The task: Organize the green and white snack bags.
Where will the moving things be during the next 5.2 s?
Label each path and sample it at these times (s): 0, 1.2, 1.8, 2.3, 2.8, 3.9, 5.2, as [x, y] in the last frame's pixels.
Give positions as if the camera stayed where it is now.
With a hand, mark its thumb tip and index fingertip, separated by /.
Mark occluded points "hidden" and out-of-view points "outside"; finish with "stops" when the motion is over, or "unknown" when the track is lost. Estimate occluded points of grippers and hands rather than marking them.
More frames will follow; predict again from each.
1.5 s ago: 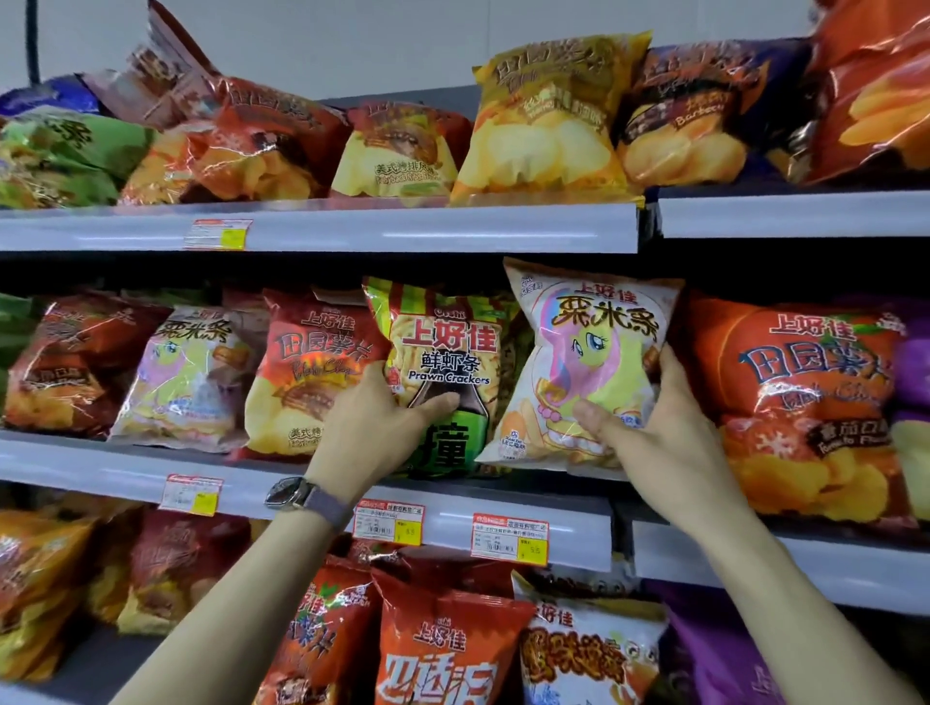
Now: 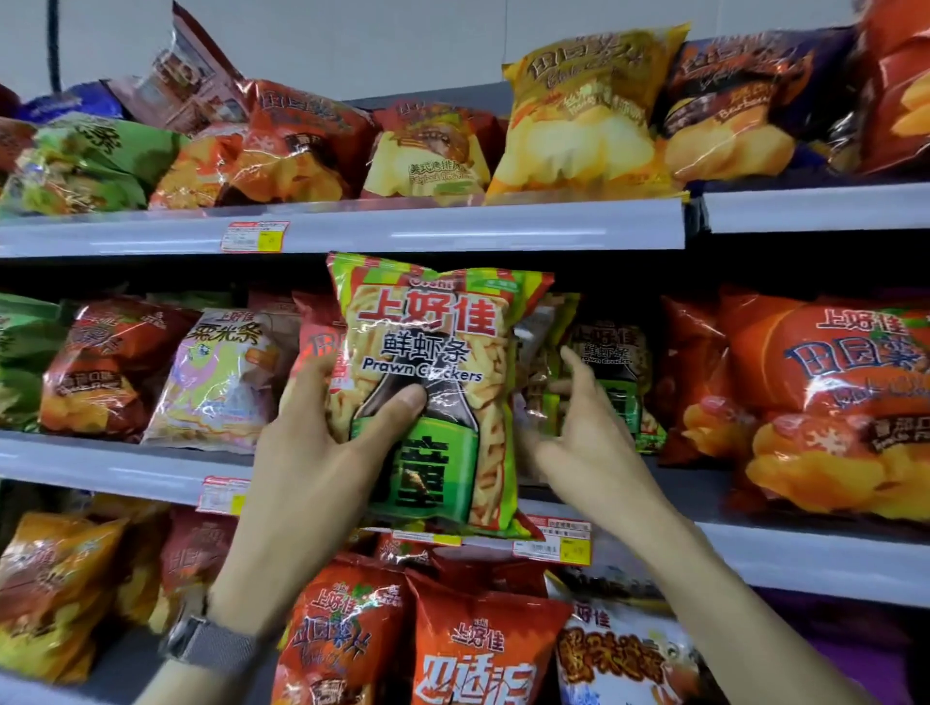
green prawn crackers bag: [429, 392] [623, 393] [627, 393] [581, 400] stops
white pony corn stick bag: [538, 371] [463, 387] stops
white pony corn stick bag: [222, 378] [222, 378] [222, 378] [222, 378] [222, 378] [238, 375] outside
red and cream barbecue chip bag: [312, 349] [312, 349] [312, 349] [312, 349] [312, 349] [250, 374] [197, 371]
left hand: [413, 393]/[377, 371] [611, 398]/[584, 361] [600, 430]/[572, 367] [564, 447]/[558, 416] [242, 472]/[264, 441] [201, 354]/[214, 380] outside
right hand: [509, 412]/[561, 337] [647, 416]/[685, 364] [645, 420]/[677, 375] [669, 454]/[706, 404] [360, 477]/[396, 460] [299, 413]/[375, 350] [187, 411]/[254, 405]

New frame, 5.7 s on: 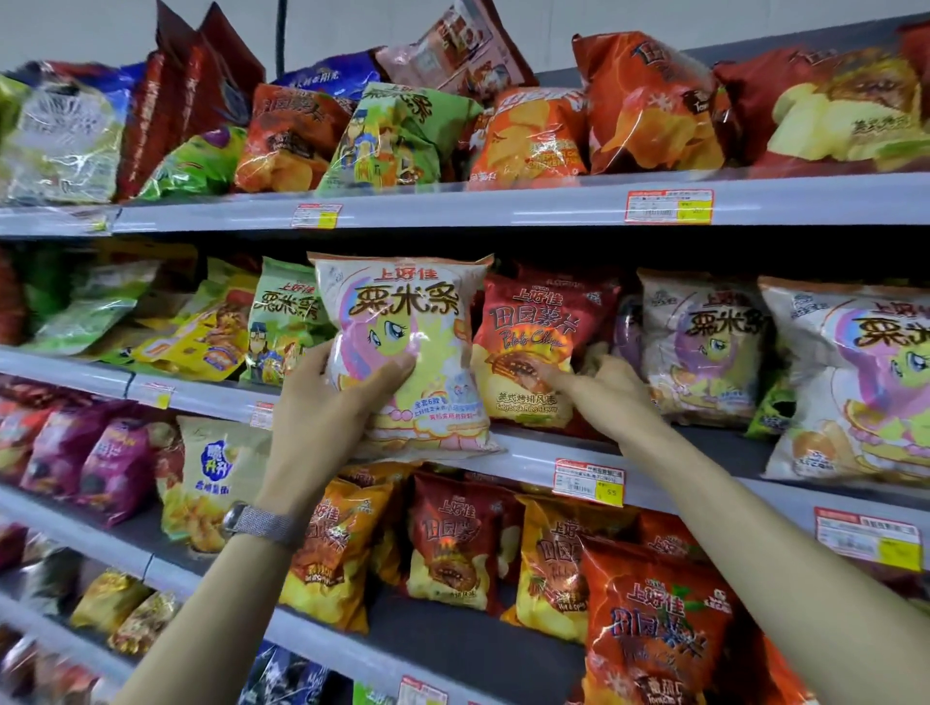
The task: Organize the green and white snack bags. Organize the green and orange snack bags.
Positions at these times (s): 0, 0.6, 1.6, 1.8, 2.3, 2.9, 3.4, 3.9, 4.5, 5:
white pony corn stick bag: [404, 353] [624, 348] [665, 361] stops
light green corn stick bag: [286, 323] [286, 323] [286, 323] [286, 323] [286, 323] [286, 323] [286, 323] [294, 325] [276, 306] [186, 311]
orange-red tomato chip bag: [412, 339] [412, 339] [412, 339] [412, 339] [412, 339] [412, 339] [412, 339] [411, 338] [413, 341] [361, 328]
left hand: [408, 355]/[386, 351] [638, 348]/[597, 340] [672, 385]/[648, 367] [653, 395]/[634, 391] [616, 462]/[593, 421] [380, 493]/[373, 459] [239, 370]/[230, 333] [279, 344]/[262, 313] [253, 299]/[252, 296] [157, 302]/[164, 308]
right hand: [534, 361]/[570, 372] [656, 386]/[678, 371] [714, 397]/[748, 439] [715, 414]/[727, 423] [740, 454]/[751, 423] [489, 474]/[505, 441] [363, 390]/[395, 349] [355, 362]/[408, 311] [367, 343]/[408, 340] [322, 355]/[369, 322]

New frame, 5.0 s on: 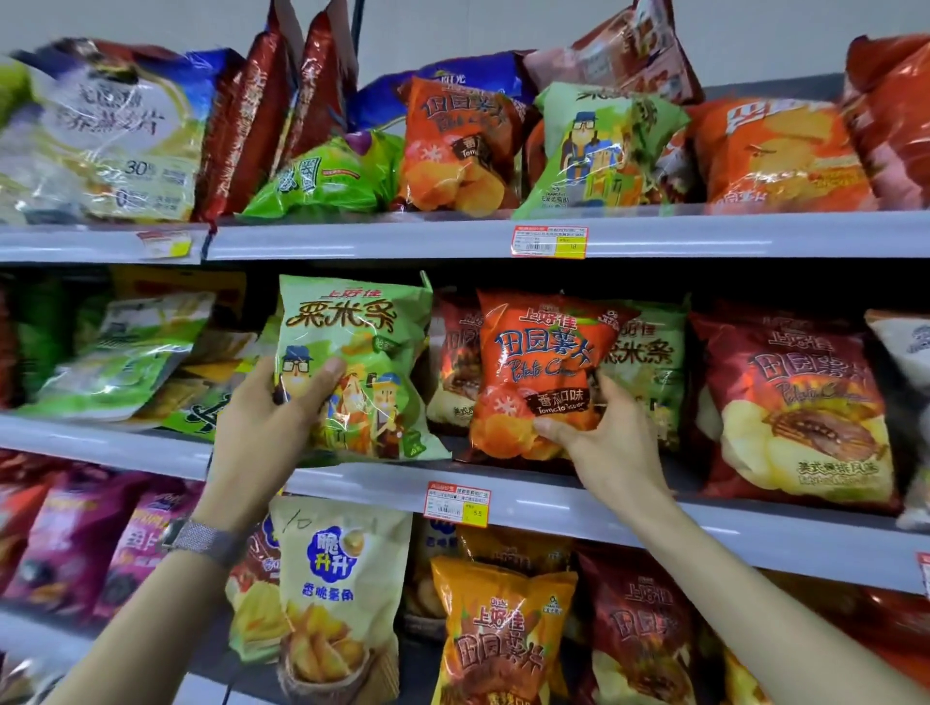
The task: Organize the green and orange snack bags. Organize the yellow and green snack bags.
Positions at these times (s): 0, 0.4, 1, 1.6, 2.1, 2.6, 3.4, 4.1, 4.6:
light green corn stick bag: [353, 368] [310, 399] [479, 385] [616, 366] [610, 390] [612, 390] [612, 390] [612, 390] hidden
orange-red tomato chip bag: [541, 378] [461, 377] stops
left hand: [334, 359]/[328, 364] [285, 392]/[277, 394] [458, 372]/[443, 364] [616, 367]/[586, 342] [625, 409]/[589, 376] [583, 483]/[556, 450] [234, 512]/[234, 494] [163, 397]/[167, 386] [193, 417]/[188, 414]
right hand: [532, 419]/[575, 373] [441, 415]/[517, 364] [576, 402]/[569, 384] [655, 402]/[660, 377] [647, 437]/[666, 392] [664, 489]/[669, 418] [375, 523]/[391, 496] [290, 414]/[327, 387] [293, 387]/[345, 369]

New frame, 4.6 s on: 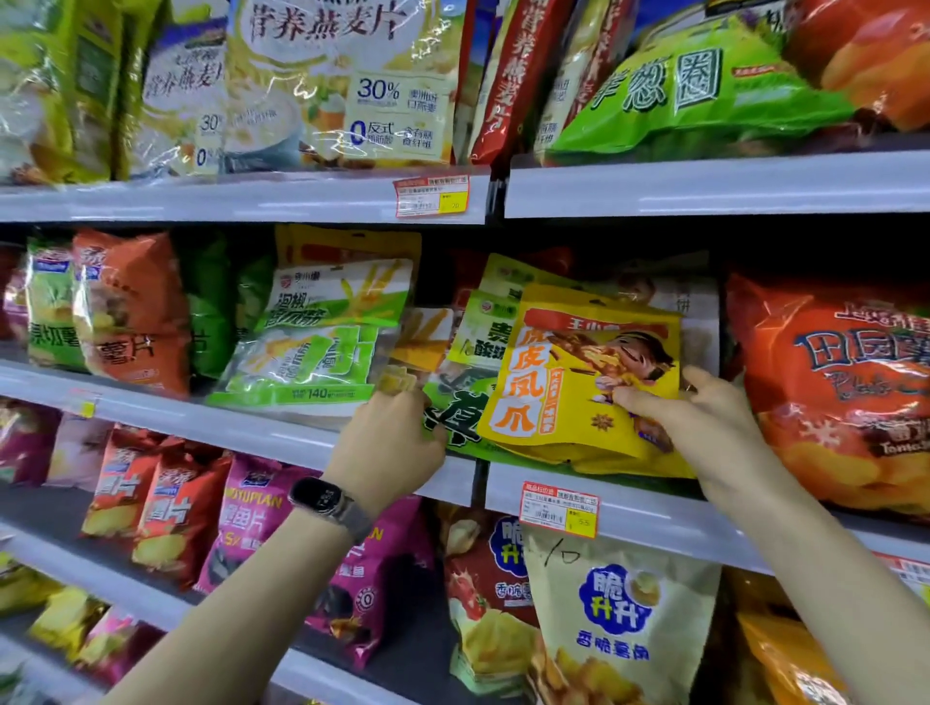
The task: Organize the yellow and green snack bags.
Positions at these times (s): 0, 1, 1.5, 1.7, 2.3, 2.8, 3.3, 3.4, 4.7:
yellow chicken feet packets: [589, 378] [504, 352] [513, 352] [511, 353] [434, 338] [354, 318] [299, 336] [304, 338] [290, 343]
green and white chicken feet packets: [317, 334] [339, 340] [347, 340] [358, 336] [251, 380] [178, 442] [72, 467] [101, 462] [589, 360]
left hand: [438, 422]/[420, 414] [272, 356]/[240, 359] [272, 345]/[276, 352] [285, 334]/[282, 343] [142, 375]/[158, 377] [13, 421]/[59, 407] outside outside [470, 380]/[472, 355]
right hand: [603, 395]/[639, 367] [523, 389]/[523, 360] [525, 389]/[548, 354] [526, 392]/[551, 358] [454, 372]/[470, 338] [368, 341]/[369, 326] [314, 359]/[344, 331] [311, 364]/[343, 336] [589, 405]/[634, 405]

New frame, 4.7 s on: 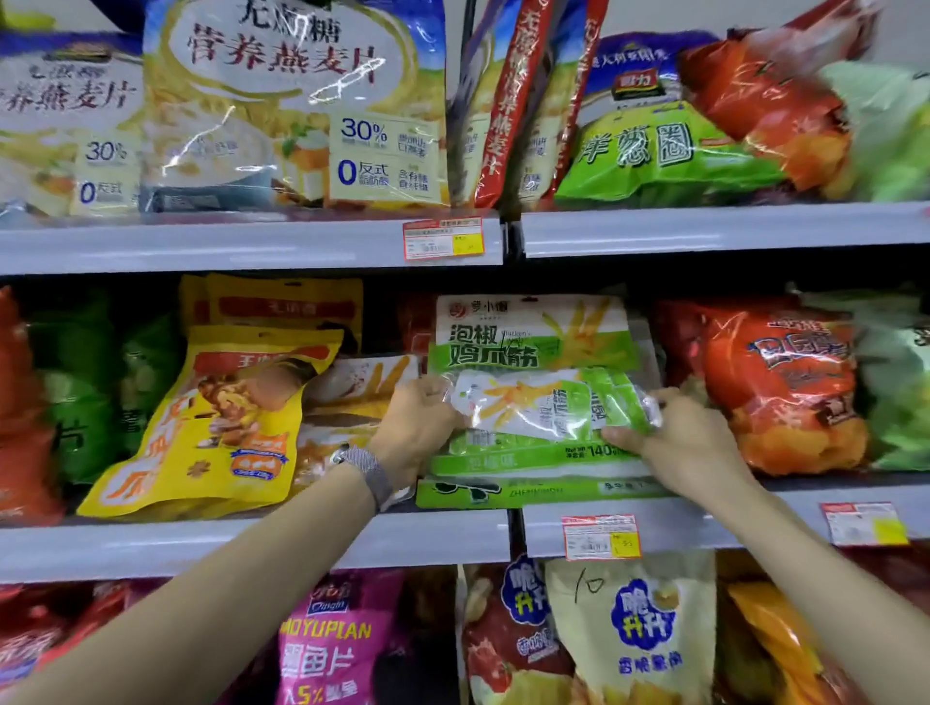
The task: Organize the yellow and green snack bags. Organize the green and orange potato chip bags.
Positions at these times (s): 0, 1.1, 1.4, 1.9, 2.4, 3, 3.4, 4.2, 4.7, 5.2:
orange Qinqin potato chip bag: [22, 414] [22, 414] [22, 414] [22, 414] [22, 414] [22, 414] outside outside outside outside
left hand: [467, 425]/[459, 399] [467, 484]/[449, 454] [436, 542]/[414, 492] outside/[61, 684] outside outside outside outside outside outside
right hand: [596, 429]/[632, 422] [630, 515]/[640, 480] [528, 576]/[530, 555] [176, 674]/[212, 628] outside outside/[26, 393] outside outside outside outside

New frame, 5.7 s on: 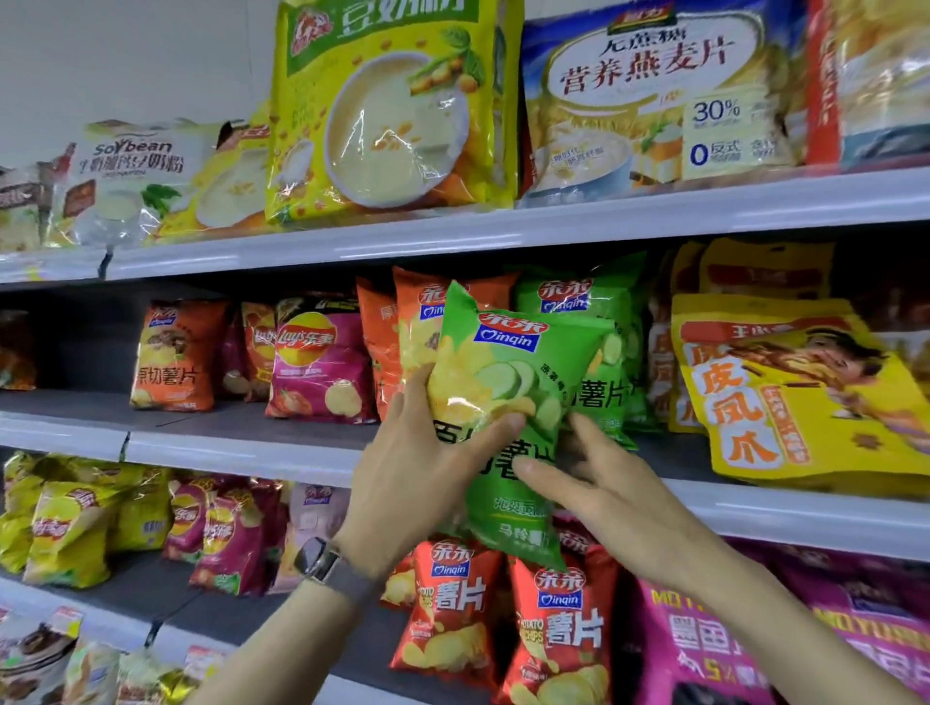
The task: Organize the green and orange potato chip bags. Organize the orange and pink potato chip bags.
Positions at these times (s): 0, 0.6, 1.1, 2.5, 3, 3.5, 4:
green Qinqin potato chip bag: [506, 414] [580, 346] [594, 353] [605, 340] [605, 340] hidden hidden
left hand: [525, 417]/[453, 360] [570, 373]/[549, 313] [569, 401]/[540, 331] outside [218, 559]/[216, 530] [158, 426]/[159, 409] [155, 373]/[120, 341]
right hand: [519, 458]/[526, 408] [592, 389]/[632, 316] [610, 415]/[650, 360] outside/[505, 703] [311, 545]/[325, 521] [259, 414]/[279, 391] [278, 394]/[317, 352]

